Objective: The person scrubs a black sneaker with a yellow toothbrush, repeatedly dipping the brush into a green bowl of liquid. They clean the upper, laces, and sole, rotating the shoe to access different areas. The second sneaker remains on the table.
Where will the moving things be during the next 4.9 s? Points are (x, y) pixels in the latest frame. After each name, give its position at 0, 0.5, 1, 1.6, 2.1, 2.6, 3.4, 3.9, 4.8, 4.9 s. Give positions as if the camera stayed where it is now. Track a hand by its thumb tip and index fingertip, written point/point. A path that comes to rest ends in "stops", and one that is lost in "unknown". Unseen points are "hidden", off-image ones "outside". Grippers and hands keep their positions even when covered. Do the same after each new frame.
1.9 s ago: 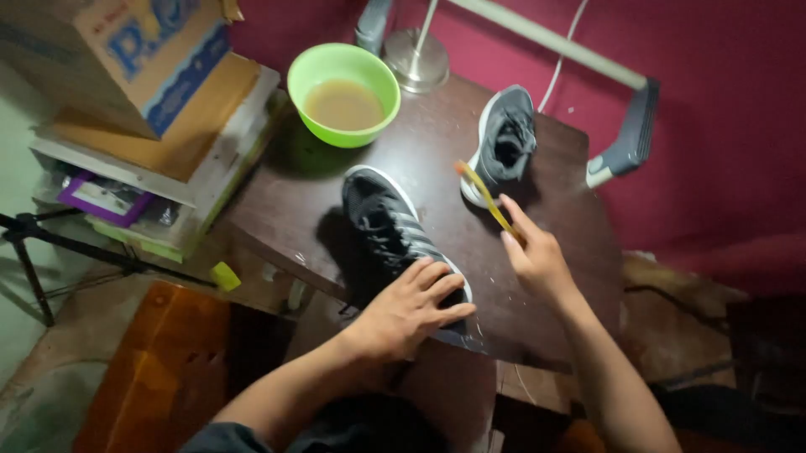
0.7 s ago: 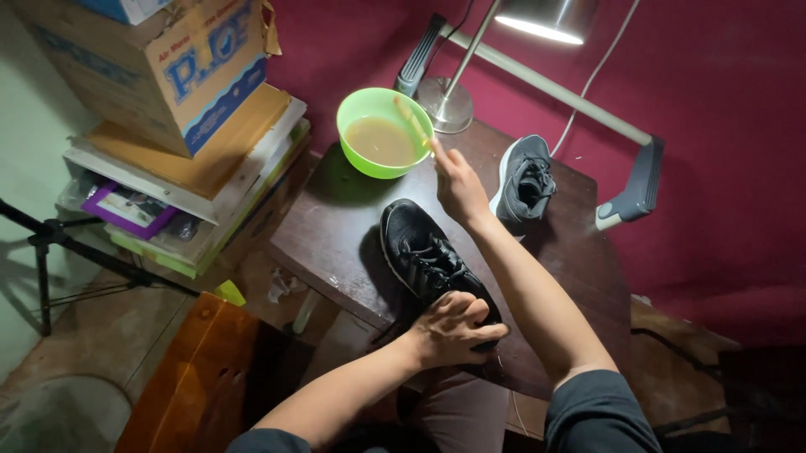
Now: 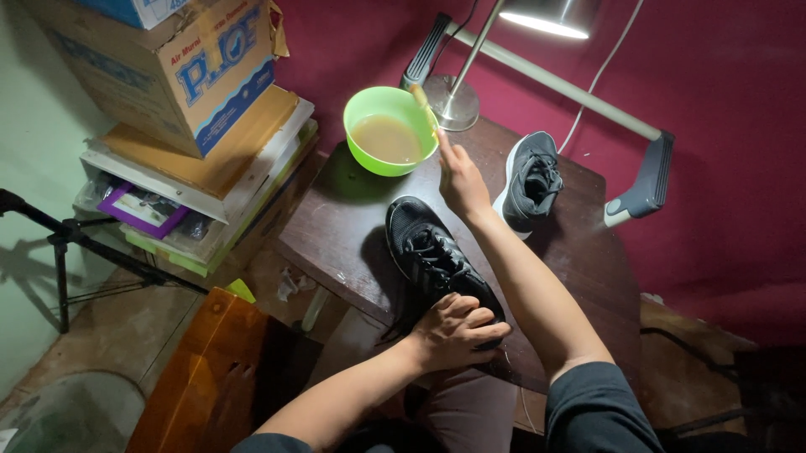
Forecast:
black sneaker with white sole: (438, 267) (433, 269) (425, 285) (472, 299) (452, 301) (452, 310) (476, 297) (482, 296) (496, 290) (497, 289)
yellow toothbrush: (431, 118) (429, 124) (455, 148) (541, 316) (549, 323) (506, 369) (550, 346) (555, 360) (512, 379) (515, 385)
left hand: (500, 340)/(504, 331) (494, 356)/(499, 343) (459, 368)/(443, 341) (433, 325)/(428, 285) (427, 328)/(409, 290) (404, 339)/(435, 331) (462, 363)/(456, 333) (457, 354)/(444, 345) (454, 346)/(484, 340) (483, 379)/(481, 337)
right hand: (443, 160)/(442, 129) (453, 174)/(440, 133) (464, 189)/(469, 149) (566, 359)/(553, 320) (565, 362)/(558, 327) (538, 407)/(524, 375) (568, 387)/(563, 355) (573, 403)/(564, 363) (564, 438)/(516, 384) (556, 436)/(516, 389)

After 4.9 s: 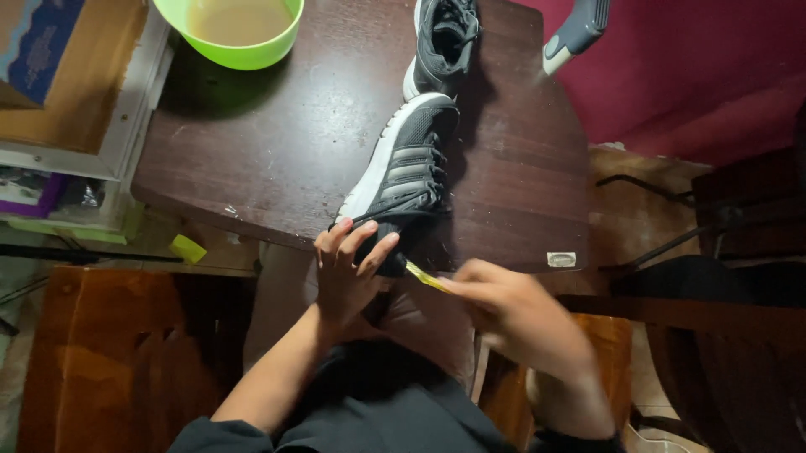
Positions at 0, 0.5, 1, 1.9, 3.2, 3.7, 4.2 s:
black sneaker with white sole: (403, 179) (385, 184) (393, 181) (395, 185) (394, 189) stops
yellow toothbrush: (431, 281) (441, 274) (433, 282) (472, 253) (429, 289) (461, 280) (456, 264)
left hand: (405, 280)/(394, 237) (388, 265)/(366, 234) (392, 269)/(365, 232) (397, 310)/(376, 240) (410, 315)/(370, 246) (409, 327)/(366, 241) (397, 289)/(367, 243)
right hand: (483, 320)/(428, 286) (434, 279)/(451, 275) (424, 292)/(427, 284) (488, 241)/(495, 257) (449, 292)/(439, 302) (491, 298)/(482, 292) (474, 278)/(467, 267)

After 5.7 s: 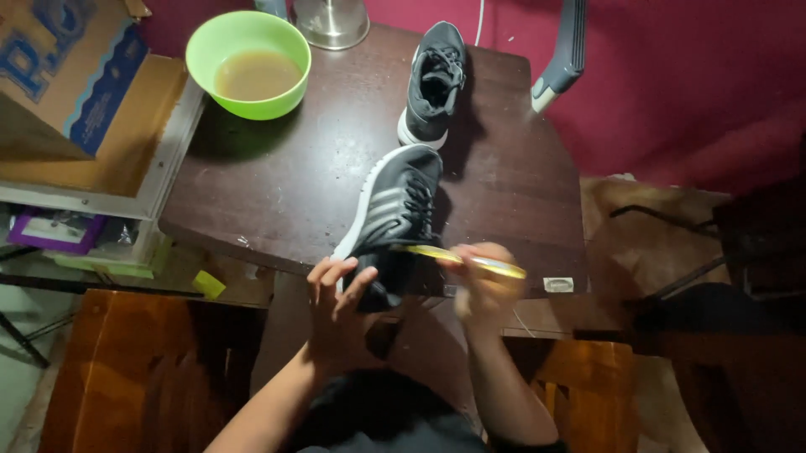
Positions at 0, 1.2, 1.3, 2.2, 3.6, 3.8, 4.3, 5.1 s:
black sneaker with white sole: (393, 221) (398, 227) (399, 226) (397, 230) (405, 223) (407, 226) stops
yellow toothbrush: (453, 258) (431, 280) (436, 288) (430, 293) (432, 257) (435, 264) (421, 317) (429, 297)
left hand: (404, 347)/(370, 273) (410, 331)/(366, 271) (413, 340)/(373, 275) (409, 348)/(369, 272) (398, 353)/(393, 278) (392, 364)/(395, 280) (382, 314)/(393, 282) (396, 303)/(397, 281)
right hand: (461, 257)/(461, 254) (419, 280)/(434, 282) (425, 291)/(436, 290) (399, 351)/(424, 313) (436, 286)/(421, 282) (436, 289)/(428, 288) (410, 358)/(404, 345) (438, 331)/(418, 322)

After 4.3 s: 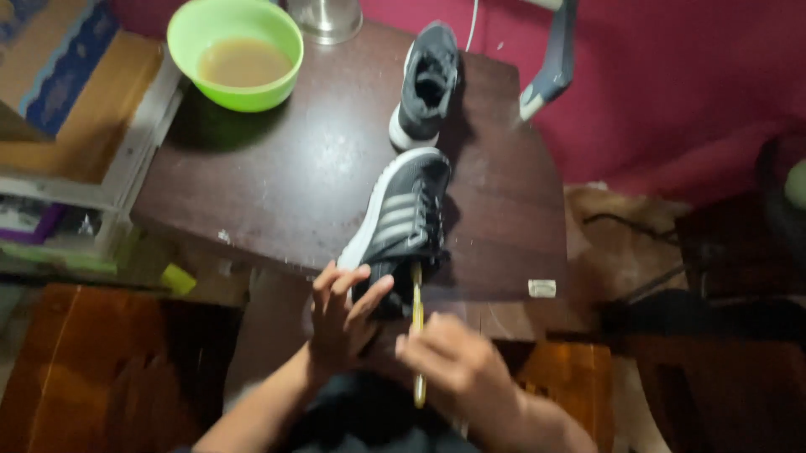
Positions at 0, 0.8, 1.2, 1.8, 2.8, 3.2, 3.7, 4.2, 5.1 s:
black sneaker with white sole: (401, 229) (401, 233) (400, 231) (394, 228) (384, 227) (390, 228) (389, 226) (386, 227) (370, 224)
yellow toothbrush: (418, 321) (422, 300) (439, 306) (403, 324) (404, 314) (424, 283) (422, 312) (430, 296) (425, 267)
left hand: (373, 316)/(386, 284) (386, 305)/(390, 282) (388, 345)/(384, 285) (377, 304)/(375, 281) (395, 313)/(358, 267) (389, 306)/(376, 276) (394, 304)/(375, 273) (388, 301)/(369, 273) (372, 287)/(325, 254)
right hand: (406, 363)/(400, 350) (430, 334)/(411, 325) (431, 312)/(428, 303) (385, 347)/(395, 335) (409, 321)/(402, 324) (443, 299)/(424, 303) (442, 321)/(427, 333) (458, 313)/(439, 316) (459, 291)/(456, 294)

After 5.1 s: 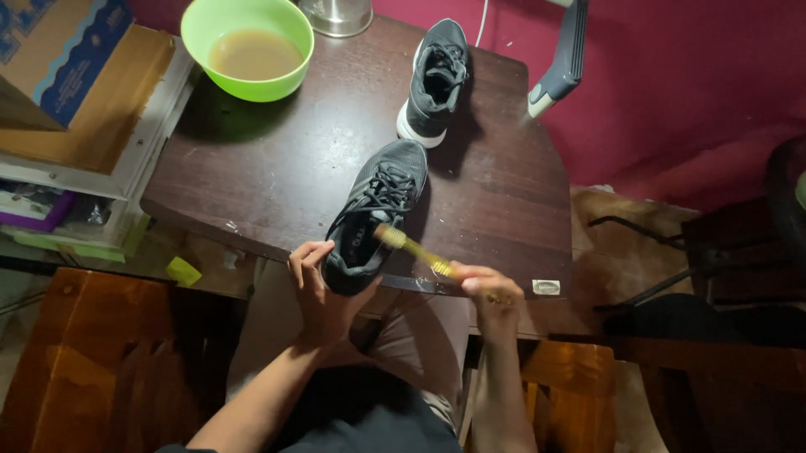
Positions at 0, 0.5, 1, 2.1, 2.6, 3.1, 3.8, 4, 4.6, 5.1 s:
yellow toothbrush: (431, 259) (409, 303) (393, 250) (406, 281) (430, 278) (409, 289) (414, 250) (417, 249) (412, 276) (396, 240)
left hand: (377, 278)/(330, 244) (376, 279)/(330, 250) (374, 278)/(322, 254) (376, 279)/(319, 255) (372, 276)/(315, 260) (390, 287)/(340, 266) (388, 293)/(365, 273) (389, 293)/(366, 274) (396, 346)/(354, 272) (390, 290)/(356, 268)
right hand: (464, 284)/(461, 286) (443, 340)/(436, 336) (419, 282)/(406, 285) (439, 302)/(435, 302) (481, 319)/(480, 314) (431, 321)/(421, 318) (424, 278)/(405, 282) (429, 276)/(404, 277) (410, 332)/(412, 333) (395, 264)/(406, 279)

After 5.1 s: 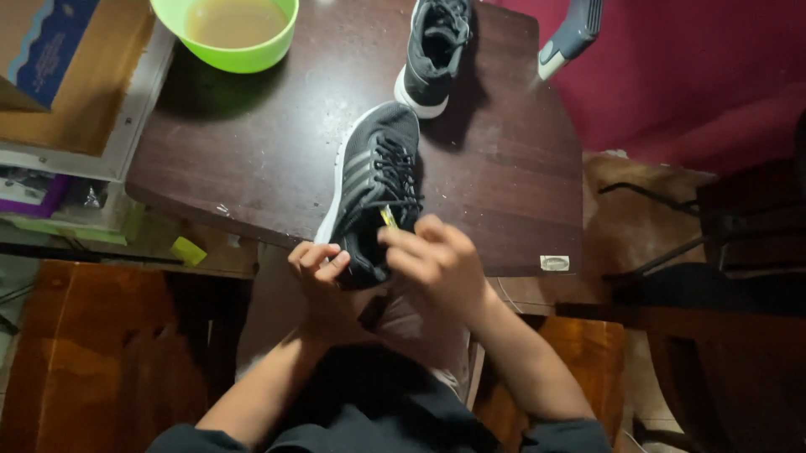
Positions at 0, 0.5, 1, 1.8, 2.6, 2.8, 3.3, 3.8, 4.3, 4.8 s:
yellow toothbrush: (390, 224) (388, 223) (409, 253) (426, 241) (432, 249) (424, 244) (408, 233) (386, 205) (386, 217) (394, 237)
left hand: (388, 274)/(350, 254) (372, 257)/(346, 251) (377, 259)/(340, 254) (382, 264)/(344, 259) (408, 270)/(354, 255) (408, 272)/(355, 253) (395, 258)/(346, 254) (391, 256)/(351, 253) (383, 250)/(341, 244) (386, 251)/(341, 243)
right hand: (390, 251)/(403, 265) (379, 255)/(383, 265) (365, 325)/(399, 295) (425, 274)/(410, 271) (430, 286)/(420, 280) (406, 221)/(402, 236) (410, 267)/(404, 281) (389, 219)/(396, 241) (394, 242)/(389, 257) (397, 257)/(386, 265)

